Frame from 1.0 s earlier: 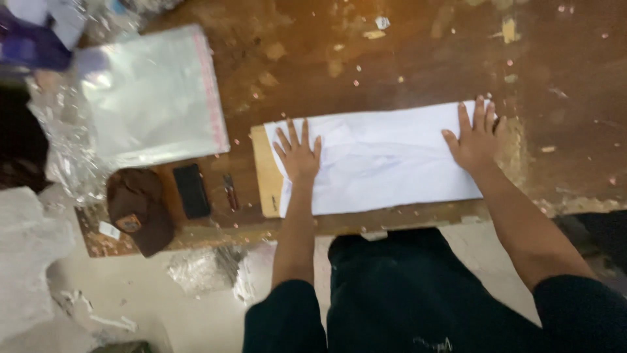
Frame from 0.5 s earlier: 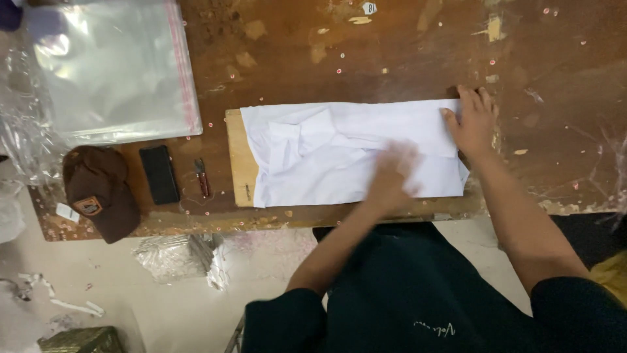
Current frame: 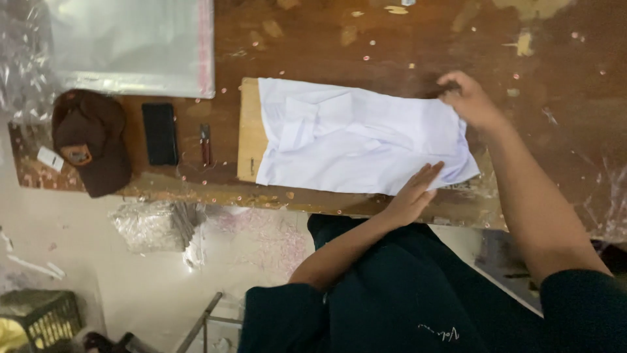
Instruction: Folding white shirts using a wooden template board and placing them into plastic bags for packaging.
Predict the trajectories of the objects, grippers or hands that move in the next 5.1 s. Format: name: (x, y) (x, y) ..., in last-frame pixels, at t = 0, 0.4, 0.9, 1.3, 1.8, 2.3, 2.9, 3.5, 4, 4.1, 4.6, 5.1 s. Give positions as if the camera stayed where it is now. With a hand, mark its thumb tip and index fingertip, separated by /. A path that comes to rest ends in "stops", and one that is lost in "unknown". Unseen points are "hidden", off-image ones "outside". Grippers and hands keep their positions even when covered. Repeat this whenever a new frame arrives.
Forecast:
white shirt: (362, 139) (291, 142) (286, 143) (286, 141) (310, 144) (318, 135) (328, 134) (328, 134) (328, 134) (328, 134) (328, 134) (322, 138)
wooden template board: (299, 133) (299, 133) (299, 133) (281, 118) (321, 142) (322, 141) (318, 149) (383, 205) (396, 199) (421, 217) (479, 115) (475, 96)
left hand: (434, 189)/(445, 169) (262, 184)/(270, 173) (252, 187)/(252, 188) (229, 172)/(221, 176) (281, 210)/(288, 202) (288, 186)/(285, 184) (287, 160)/(279, 141) (298, 132)/(294, 108) (304, 138)/(299, 116) (304, 139)/(298, 116) (291, 185)/(274, 173) (315, 190)/(290, 182)
right hand: (442, 99)/(441, 87) (273, 81)/(275, 93) (291, 97)/(294, 86) (309, 102)/(318, 93) (380, 146)/(366, 137) (374, 138)/(382, 135) (370, 199)/(368, 194) (411, 238)/(407, 236) (420, 238)/(417, 241) (445, 249)/(442, 255) (464, 188)/(465, 180) (352, 137)/(362, 132)

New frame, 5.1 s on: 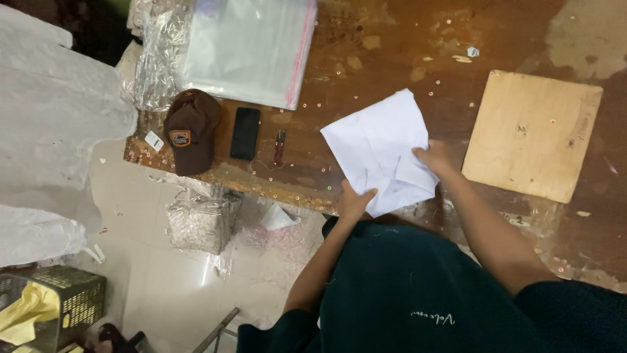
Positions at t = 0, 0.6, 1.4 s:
white shirt: (382, 152) (399, 143) (388, 148)
left hand: (377, 188)/(351, 182) (384, 172)/(375, 148) (286, 80)/(281, 74)
right hand: (413, 149)/(421, 148) (394, 164)/(392, 156) (376, 150)/(384, 153)

